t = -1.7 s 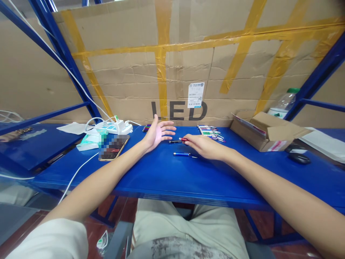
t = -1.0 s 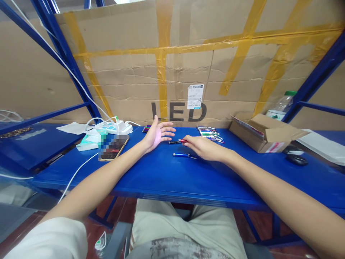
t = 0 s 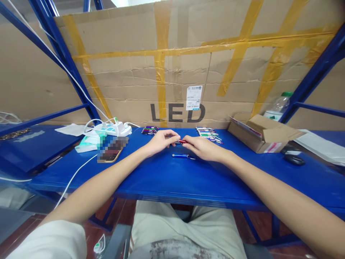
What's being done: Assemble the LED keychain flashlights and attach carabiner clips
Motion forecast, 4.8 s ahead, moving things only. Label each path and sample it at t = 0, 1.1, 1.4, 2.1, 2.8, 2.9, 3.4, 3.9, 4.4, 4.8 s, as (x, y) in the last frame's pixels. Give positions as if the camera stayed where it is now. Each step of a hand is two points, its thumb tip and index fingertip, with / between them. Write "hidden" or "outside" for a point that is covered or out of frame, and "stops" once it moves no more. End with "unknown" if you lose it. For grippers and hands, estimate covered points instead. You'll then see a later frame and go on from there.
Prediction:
red keychain flashlight: (182, 142) (179, 146) (178, 148) (174, 146) stops
blue keychain flashlight: (180, 156) (180, 156) (180, 156) (180, 156) (184, 146) (183, 142) (185, 139) (185, 139) (184, 144) (184, 143)
left hand: (182, 136)/(180, 139) (175, 148)/(172, 147) (174, 148)/(171, 147) (173, 146)/(168, 145) (166, 128)/(166, 133) (167, 128)/(167, 133) (167, 125)/(169, 132) (162, 117)/(169, 128) (155, 114)/(169, 126) (154, 114)/(170, 126)
right hand: (183, 145)/(184, 148) (185, 148)/(183, 147) (186, 148)/(188, 148) (182, 151)/(182, 152) (181, 146)/(181, 148) (183, 143)/(182, 145) (183, 140)/(182, 141) (184, 141)/(184, 144) (182, 147)/(184, 150) (183, 146)/(185, 149)

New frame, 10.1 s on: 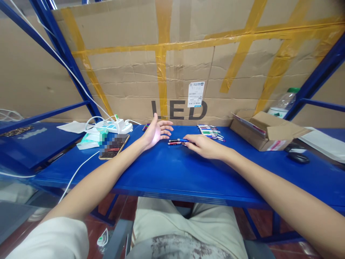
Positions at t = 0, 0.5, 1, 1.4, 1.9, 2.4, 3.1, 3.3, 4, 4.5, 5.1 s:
blue keychain flashlight: (183, 140) (183, 140) (183, 141) (181, 142) (179, 144) (177, 147) (177, 145) (177, 145) (154, 139) (150, 134) (151, 134)
black keychain flashlight: (174, 141) (174, 141) (174, 141) (174, 141) (174, 141) (174, 141) (178, 142) (178, 141) (156, 136) hidden hidden
left hand: (156, 110)/(172, 124) (156, 110)/(172, 124) (156, 110)/(172, 124) (182, 137)/(179, 140) (181, 145)/(178, 145) (176, 145)/(173, 145) (178, 144)/(179, 144) (176, 145)/(177, 143) (151, 139)/(153, 137) (144, 133)/(148, 134) (147, 133)/(148, 132)
right hand: (184, 144)/(184, 147) (184, 144)/(184, 148) (184, 144)/(184, 147) (183, 146)/(180, 147) (184, 148)/(184, 148) (188, 145)/(189, 147) (190, 140)/(191, 143) stops

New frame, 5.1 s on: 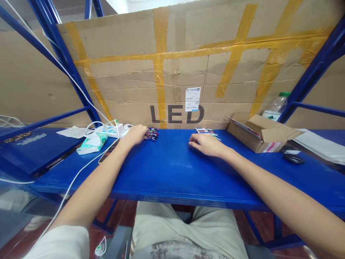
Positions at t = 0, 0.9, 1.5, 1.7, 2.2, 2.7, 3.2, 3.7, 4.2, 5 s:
purple keychain flashlight: hidden hidden hidden hidden (196, 144) (181, 154) (182, 153) (182, 154) (181, 154) (182, 141)
bunch of blue and silver flashlights: hidden (205, 139) (205, 140) (205, 140) (196, 146) (181, 156) stops
left hand: (146, 137)/(148, 136) (170, 146)/(168, 146) (170, 146)/(167, 146) (170, 146)/(167, 146) (170, 146)/(167, 146) (170, 146)/(167, 146) (169, 145)/(168, 146) (169, 145)/(168, 145) (170, 145)/(169, 145) (182, 140)/(179, 138)
right hand: (190, 143)/(191, 144) (210, 141)/(209, 140) (209, 141)/(207, 138) (208, 142)/(207, 139) (199, 148)/(199, 145) (185, 159)/(184, 154) (184, 158)/(184, 153) (188, 152)/(188, 151) (186, 159)/(186, 158) (182, 146)/(185, 145)

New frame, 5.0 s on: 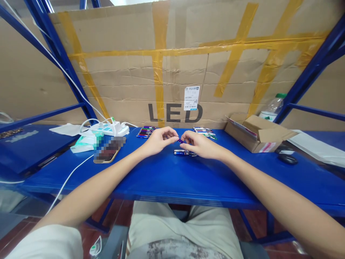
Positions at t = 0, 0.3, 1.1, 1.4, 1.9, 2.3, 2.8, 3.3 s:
purple keychain flashlight: (181, 140) (180, 135) (175, 135) stops
left hand: (180, 139)/(177, 137) (177, 133)/(172, 133) (176, 138)/(176, 136) stops
right hand: (180, 145)/(183, 144) (182, 141)/(184, 142) (186, 137)/(179, 131) (185, 135)/(181, 134) (185, 137)/(181, 135) (185, 137)/(183, 137) (185, 138)/(185, 141) (185, 137)/(186, 143)

